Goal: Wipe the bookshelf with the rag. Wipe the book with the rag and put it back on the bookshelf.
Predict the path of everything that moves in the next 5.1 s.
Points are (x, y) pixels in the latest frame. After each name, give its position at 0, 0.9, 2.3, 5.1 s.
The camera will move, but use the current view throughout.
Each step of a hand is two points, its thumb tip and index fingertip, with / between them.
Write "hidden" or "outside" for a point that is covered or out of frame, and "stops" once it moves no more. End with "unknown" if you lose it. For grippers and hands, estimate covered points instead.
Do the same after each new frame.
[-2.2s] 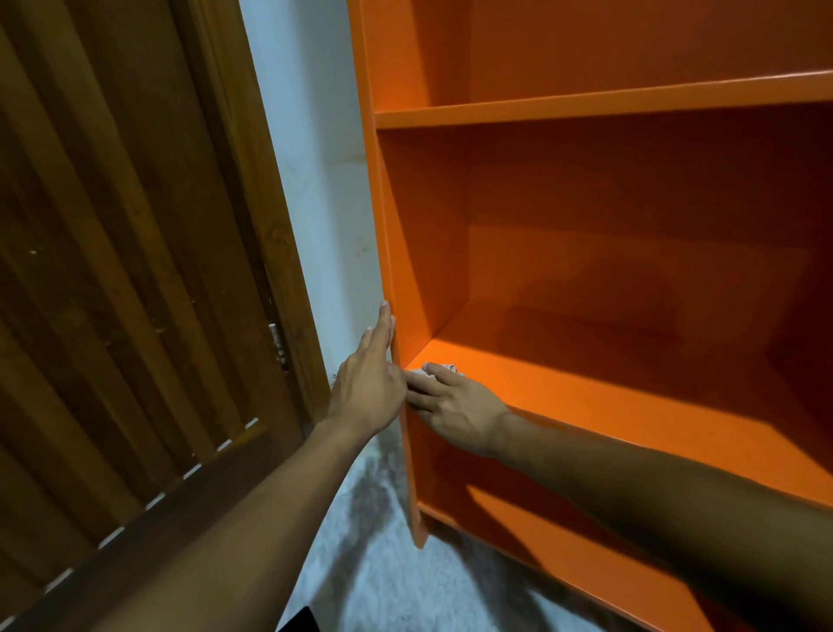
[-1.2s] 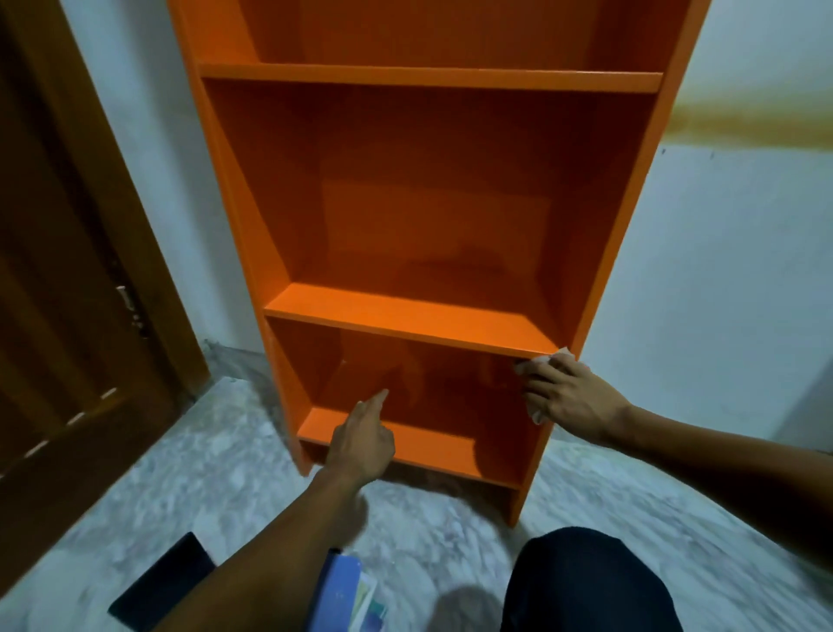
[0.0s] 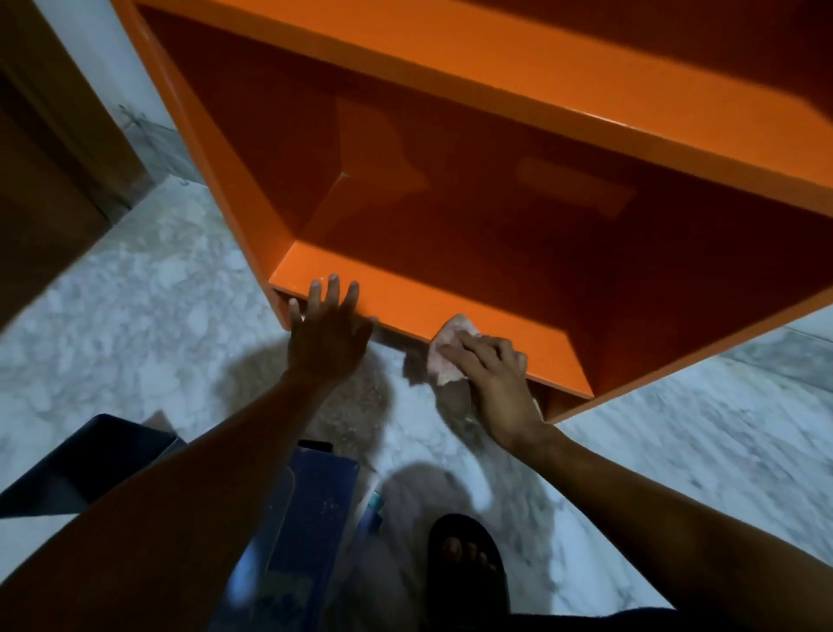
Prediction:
checked cloth rag: (450, 349) (432, 293) (361, 219) hidden
left hand: (368, 325)/(349, 289) (364, 322)/(347, 292) (241, 309)/(230, 256) (244, 539)/(180, 503)
right hand: (471, 375)/(446, 348) (435, 297)/(433, 291) (364, 231)/(359, 220) unknown

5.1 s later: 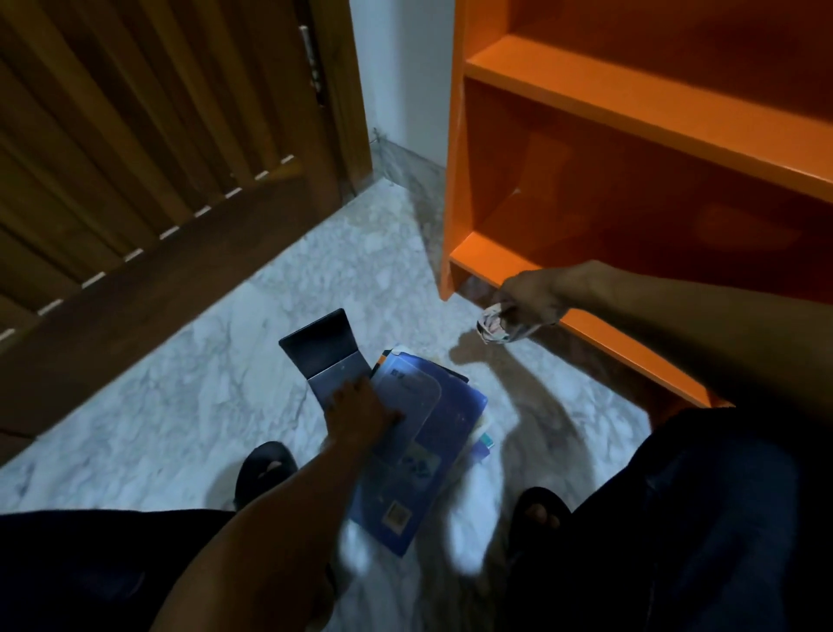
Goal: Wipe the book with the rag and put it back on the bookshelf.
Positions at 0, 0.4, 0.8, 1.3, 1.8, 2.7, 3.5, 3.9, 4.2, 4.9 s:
checked cloth rag: hidden (467, 331) (483, 288) (557, 93) (430, 280) (369, 202) (469, 275) (481, 195) (407, 228) (515, 64)
blue math textbook: (414, 446) (417, 443) (411, 414) (402, 273) (369, 230) (427, 223) (338, 202) (392, 240) (352, 180) (405, 266)
left hand: (404, 414)/(369, 379) (396, 406)/(369, 389) (395, 364)/(391, 360) (330, 182)/(348, 184) (268, 155)/(285, 161) (339, 151)/(358, 149) (218, 147)/(242, 144) (336, 177)/(299, 157) (371, 150)/(298, 80) (330, 141)/(340, 87)

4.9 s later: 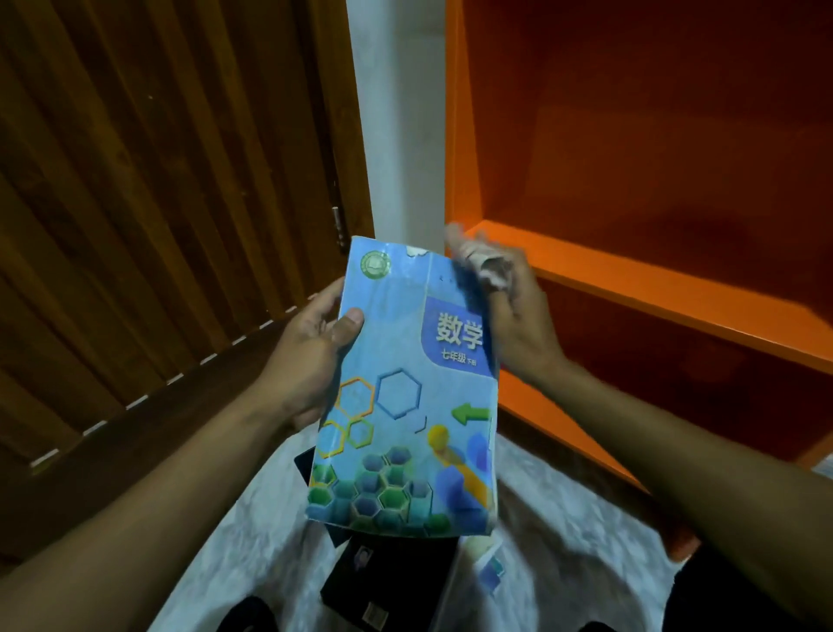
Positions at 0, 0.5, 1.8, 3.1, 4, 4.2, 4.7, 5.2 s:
checked cloth rag: (482, 258) (392, 442) (381, 462) (576, 177) (619, 173) (596, 194) (461, 362) (450, 383)
blue math textbook: (410, 388) (310, 343) (329, 344) (516, 116) (533, 109) (527, 121) stops
black Cyber Law book: (388, 582) (388, 582) (388, 582) (388, 582) (388, 582) (388, 582) (388, 582) (415, 549)
left hand: (359, 309)/(367, 274) (264, 285)/(280, 269) (273, 280)/(285, 257) (460, 181)/(454, 179) (494, 164)/(482, 147) (474, 183)/(470, 169) (373, 463)/(363, 445) (392, 550)/(367, 515)
right hand: (490, 277)/(480, 251) (415, 446)/(385, 423) (396, 447)/(380, 450) (583, 118)/(598, 116) (634, 126)/(636, 134) (603, 151)/(610, 148) (454, 340)/(458, 341) (442, 359)/(443, 357)

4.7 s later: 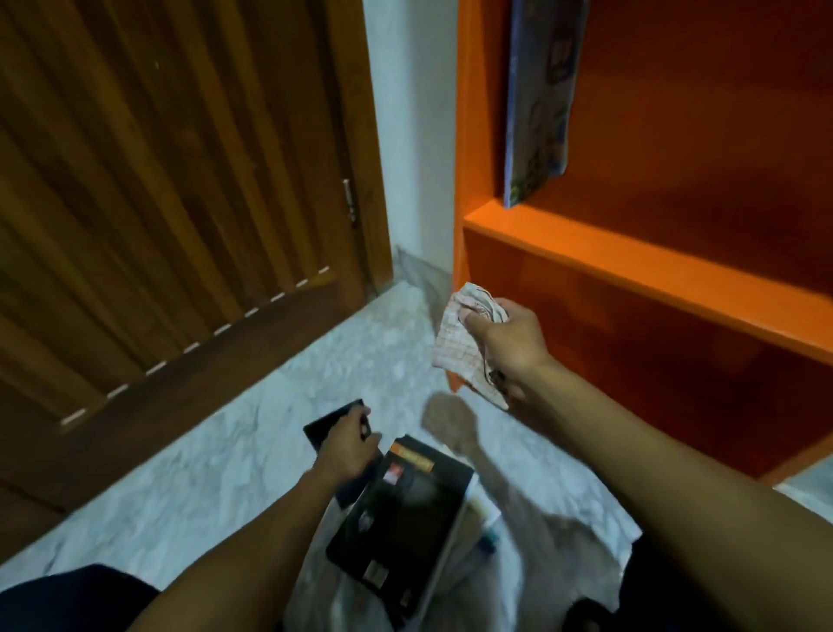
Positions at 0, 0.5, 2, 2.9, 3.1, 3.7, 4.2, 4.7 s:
checked cloth rag: (466, 341) (455, 361) (505, 321) (402, 370) (383, 419) (440, 303) (384, 400) (477, 339)
black Cyber Law book: (402, 524) (417, 519) (420, 344) (383, 313) (362, 319) (440, 368) (336, 290) (391, 338)
left hand: (378, 434)/(370, 416) (395, 515)/(373, 481) (379, 325)/(370, 285) (323, 296)/(341, 284) (303, 293)/(321, 295) (402, 323)/(420, 317) (284, 289)/(301, 270) (338, 309)/(352, 308)
right hand: (460, 319)/(464, 321) (448, 337)/(449, 336) (473, 325)/(465, 310) (409, 395)/(399, 375) (391, 411)/(392, 407) (429, 333)/(410, 286) (392, 427)/(371, 417) (438, 345)/(426, 338)

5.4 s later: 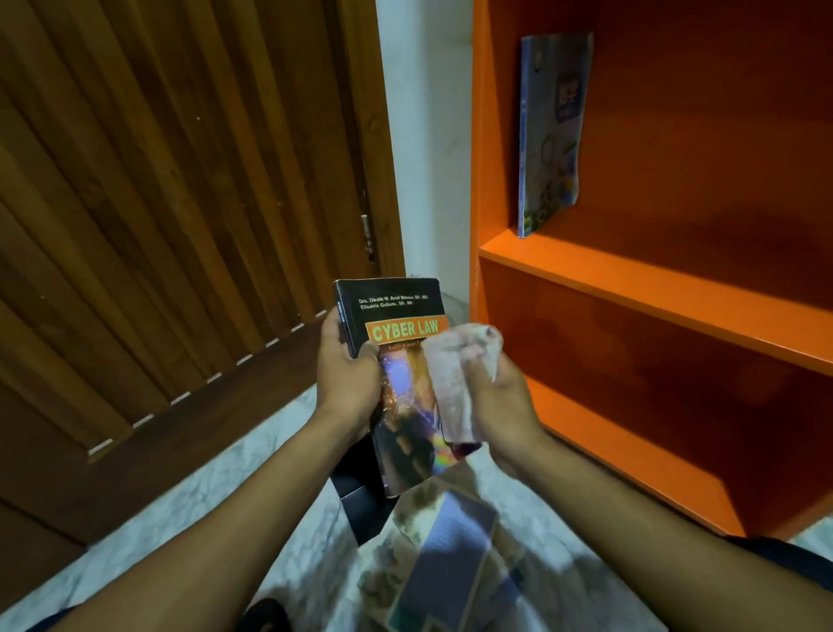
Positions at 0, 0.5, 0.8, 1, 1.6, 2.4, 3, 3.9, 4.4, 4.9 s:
checked cloth rag: (457, 374) (471, 330) (423, 404) (430, 422) (415, 396) (493, 366) (644, 199) (677, 216) (614, 249) (512, 394)
black Cyber Law book: (406, 384) (444, 400) (366, 353) (352, 363) (409, 381) (430, 311) (569, 139) (571, 131) (562, 160) (562, 160)
left hand: (374, 342)/(354, 304) (408, 330)/(398, 287) (318, 311)/(311, 285) (297, 306)/(300, 286) (362, 344)/(372, 328) (368, 282)/(367, 227) (529, 190)/(532, 177) (530, 184)/(523, 159) (514, 214)/(516, 204) (422, 484)/(410, 462)
right hand: (465, 349)/(450, 344) (479, 345)/(463, 321) (436, 417)/(410, 403) (438, 403)/(417, 405) (420, 419)/(392, 384) (480, 323)/(490, 335) (660, 124)/(690, 114) (694, 154)/(694, 169) (627, 202)/(637, 194) (508, 359)/(517, 350)

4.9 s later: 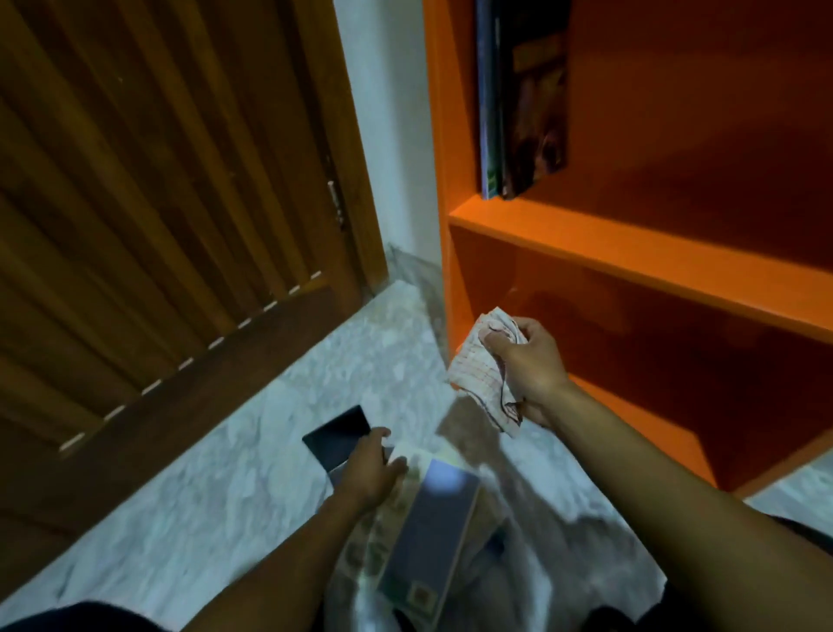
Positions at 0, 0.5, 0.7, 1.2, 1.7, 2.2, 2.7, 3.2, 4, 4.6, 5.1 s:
checked cloth rag: (485, 367) (467, 377) (465, 367) (489, 333) (488, 271) (404, 371) (472, 276) (363, 372) (457, 333) (421, 329) (453, 282)
white and lavender garden book: (416, 528) (413, 524) (418, 527) (428, 491) (377, 407) (350, 351) (310, 403) (306, 317) (302, 325) (323, 332) (366, 368)
left hand: (403, 458)/(390, 437) (406, 527)/(377, 477) (390, 496)/(383, 481) (405, 430)/(409, 428) (364, 321)/(376, 317) (341, 307)/(351, 305) (362, 323)/(374, 323) (304, 292)/(312, 280) (321, 303)/(291, 280) (332, 309)/(327, 277) (356, 302)/(369, 271)
right hand: (481, 332)/(491, 322) (459, 346)/(466, 340) (472, 347)/(461, 350) (499, 319)/(484, 316) (489, 283)/(484, 251) (417, 399)/(385, 363) (473, 273)/(461, 256) (381, 392)/(348, 358) (423, 332)/(412, 331) (421, 315)/(399, 311) (451, 298)/(437, 286)

